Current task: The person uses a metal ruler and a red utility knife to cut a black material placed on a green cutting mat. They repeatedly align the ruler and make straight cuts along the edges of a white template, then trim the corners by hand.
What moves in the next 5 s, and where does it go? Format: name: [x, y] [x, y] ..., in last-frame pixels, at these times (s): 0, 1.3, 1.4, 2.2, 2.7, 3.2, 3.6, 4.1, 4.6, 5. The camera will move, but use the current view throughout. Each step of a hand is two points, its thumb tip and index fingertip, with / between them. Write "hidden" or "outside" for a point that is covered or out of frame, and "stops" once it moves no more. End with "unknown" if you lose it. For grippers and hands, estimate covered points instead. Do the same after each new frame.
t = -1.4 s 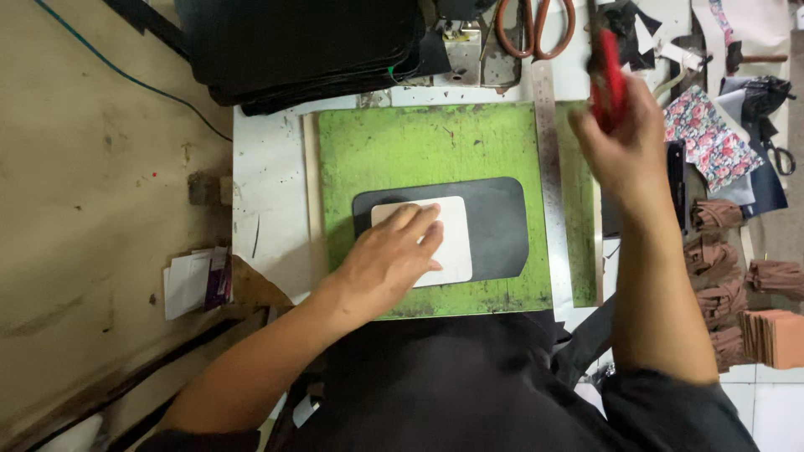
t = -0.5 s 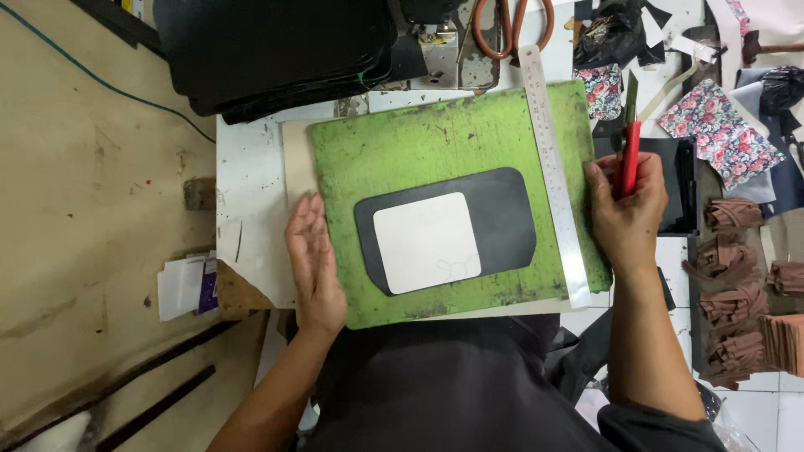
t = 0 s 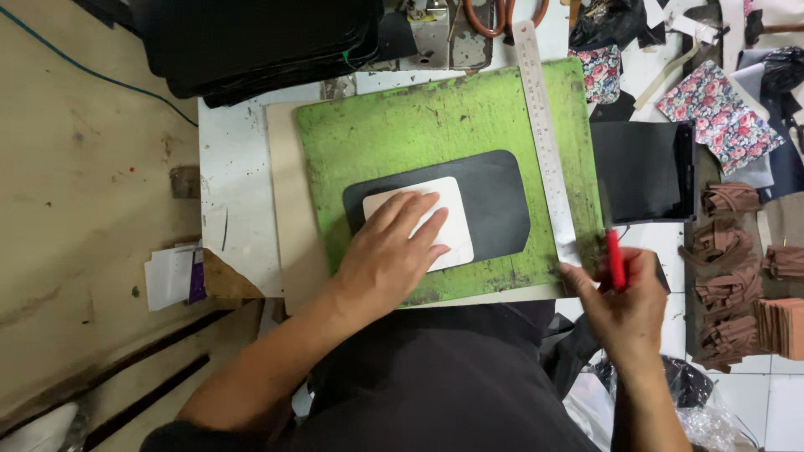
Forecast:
red utility knife: [614, 251] [495, 309] [486, 314] [483, 315] [481, 316] stops
metal ruler: [546, 148] [451, 209] [453, 209] [456, 200] stops
black leather piece: [437, 211] [450, 201] [453, 199] [468, 196] [477, 194] [480, 194] stops
left hand: [448, 249]/[444, 211] [454, 254]/[445, 184] stops
right hand: [564, 269]/[608, 264] [467, 341]/[490, 277] [463, 341]/[487, 282] [468, 330]/[489, 280] stops

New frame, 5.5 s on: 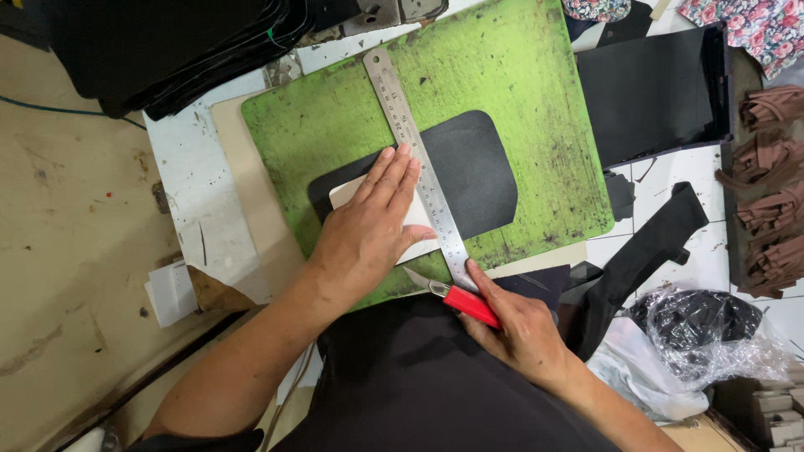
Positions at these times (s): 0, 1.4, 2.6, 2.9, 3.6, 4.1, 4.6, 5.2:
red utility knife: [462, 301] [464, 300] [439, 173] [437, 171] [491, 281] [432, 160] [488, 287] [432, 159]
metal ruler: [425, 181] [425, 181] [428, 197] stops
left hand: [434, 234]/[416, 162] [434, 235]/[416, 162] [438, 235]/[412, 166] [418, 211]/[412, 165] [450, 240]/[409, 164] [409, 207]/[411, 166] [450, 238]/[413, 167] [418, 214]/[411, 160]
right hand: [463, 316]/[473, 265] [460, 315]/[471, 264] [454, 239]/[447, 173] [443, 244]/[446, 175] [529, 373]/[508, 288] [434, 245]/[443, 161] [518, 371]/[499, 298] [425, 243]/[438, 156]

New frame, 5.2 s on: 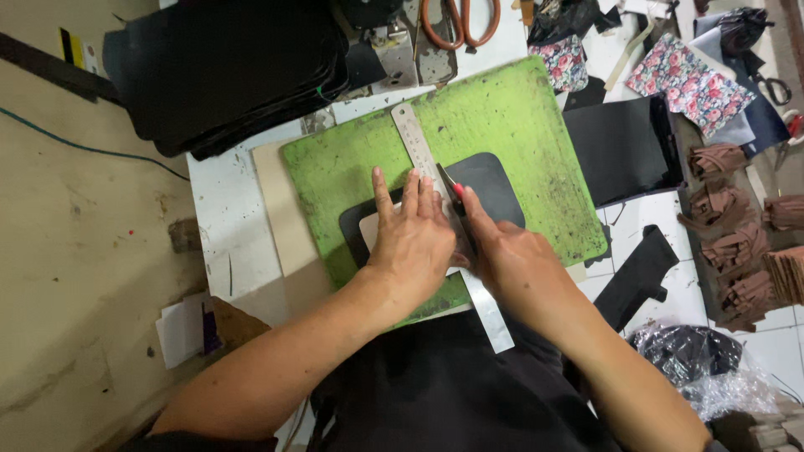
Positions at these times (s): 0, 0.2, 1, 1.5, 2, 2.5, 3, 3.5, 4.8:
red utility knife: [457, 191] [473, 230] [523, 187] [533, 167] [477, 194] [467, 217] [525, 179] [706, 192] [533, 279]
white square template: [407, 242] [417, 231] [457, 297] [435, 282] [401, 251] [401, 242] [428, 265] [500, 258] [375, 298]
black leather piece: [432, 221] [435, 219] [441, 223] [439, 221] [432, 222] [432, 221] [402, 241] [405, 243] [396, 246]
left hand: [442, 240]/[435, 194] [458, 255]/[436, 199] [469, 260]/[434, 195] [469, 261]/[438, 204] [464, 262]/[435, 201] [438, 232]/[436, 202] [470, 263]/[436, 197] [472, 263]/[434, 199] [464, 271]/[421, 229]
right hand: [452, 264]/[462, 188] [498, 303]/[479, 232] [513, 220]/[532, 221] [513, 203]/[529, 188] [496, 246]/[491, 194] [481, 283]/[476, 221] [508, 216]/[525, 210] [655, 201]/[680, 198] [508, 315]/[505, 296]

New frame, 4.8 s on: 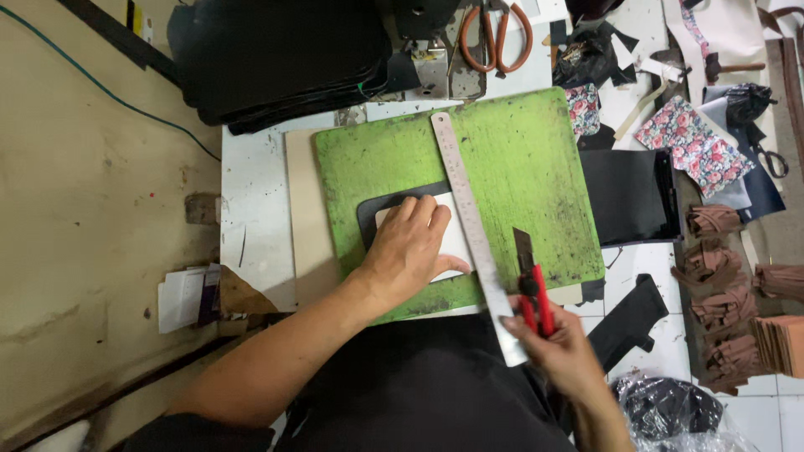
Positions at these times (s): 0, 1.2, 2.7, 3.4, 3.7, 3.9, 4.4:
red utility knife: [534, 291] [625, 315] [648, 143] [670, 205] [640, 319] [624, 331] [589, 361]
metal ruler: [477, 239] [646, 230] [644, 72] [618, 159] [564, 241] [559, 246] [533, 241]
green cutting mat: [457, 207] [465, 220] [486, 226] [463, 214] stops
white square template: [422, 240] [582, 309] [582, 309] [582, 309] [633, 240] [637, 230] [615, 218]
black leather piece: [412, 237] [514, 269] [514, 269] [514, 269] [509, 264] [507, 262] [499, 265]
left hand: [470, 273]/[436, 226] [368, 166]/[356, 135] [409, 357]/[399, 346] [484, 303]/[471, 267] [539, 281]/[537, 239] [537, 282]/[535, 236] [534, 285]/[521, 227]
right hand: [506, 322]/[504, 304] [584, 315]/[584, 291] [607, 153]/[607, 149] [623, 220]/[627, 222] [609, 327]/[603, 315] [601, 338]/[597, 326] [559, 360]/[584, 362]

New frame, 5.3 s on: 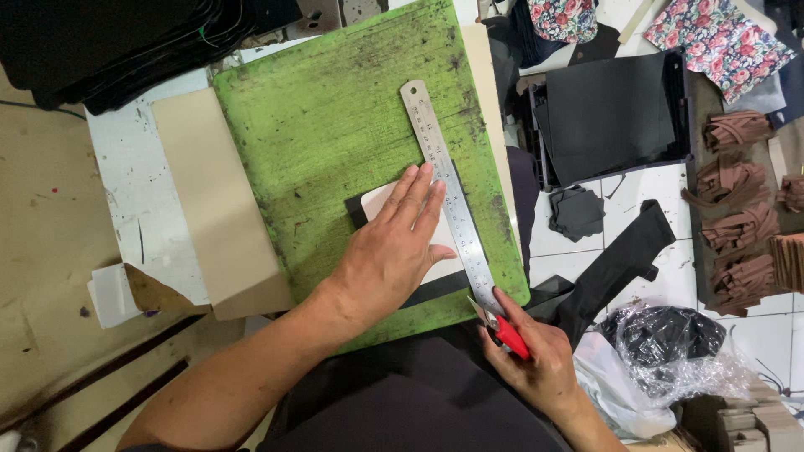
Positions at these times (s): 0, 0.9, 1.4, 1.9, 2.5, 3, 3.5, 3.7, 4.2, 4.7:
red utility knife: [505, 333] [501, 333] [498, 333] [494, 331] [495, 332] [494, 331] [495, 332] [495, 332] [495, 331] [551, 275]
metal ruler: [452, 207] [454, 204] [453, 204] [451, 204] [452, 205] [452, 204] [453, 204] [453, 204] [454, 205] [459, 225]
left hand: [456, 254]/[442, 186] [457, 254]/[444, 187] [457, 255]/[444, 187] [456, 255]/[442, 185] [456, 254]/[442, 186] [457, 256]/[442, 186] [456, 254]/[443, 185] [456, 255]/[443, 187] [465, 257]/[443, 187] [474, 262]/[443, 183]
right hand: [483, 334]/[509, 337] [487, 339]/[503, 301] [485, 342]/[502, 298] [484, 342]/[499, 297] [484, 343]/[501, 296] [484, 342]/[500, 296] [483, 342]/[501, 298] [484, 341]/[501, 298] [485, 343]/[502, 298] [540, 302]/[553, 257]

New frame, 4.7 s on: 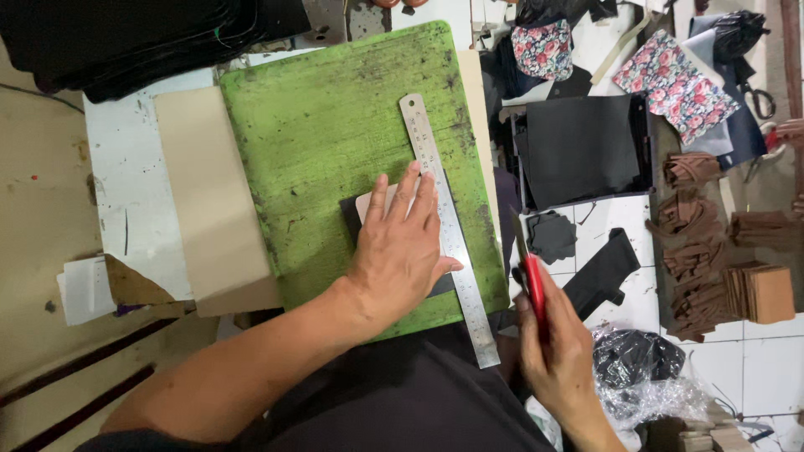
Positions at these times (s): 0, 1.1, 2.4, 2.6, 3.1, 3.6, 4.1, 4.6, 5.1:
red utility knife: [533, 279] [489, 288] [496, 319] [531, 277] [469, 217] [518, 266] [468, 221] [530, 222] [559, 240]
metal ruler: [448, 231] [448, 224] [448, 226] [450, 231] [450, 229] [450, 232] [450, 231] [451, 233] [454, 247]
right hand: [522, 305]/[535, 262] [517, 382]/[496, 297] [529, 411]/[510, 333] [546, 348]/[542, 285] [472, 283]/[475, 216] [533, 337]/[530, 276] [477, 292]/[475, 219] [503, 246]/[524, 232] [515, 257]/[543, 263]

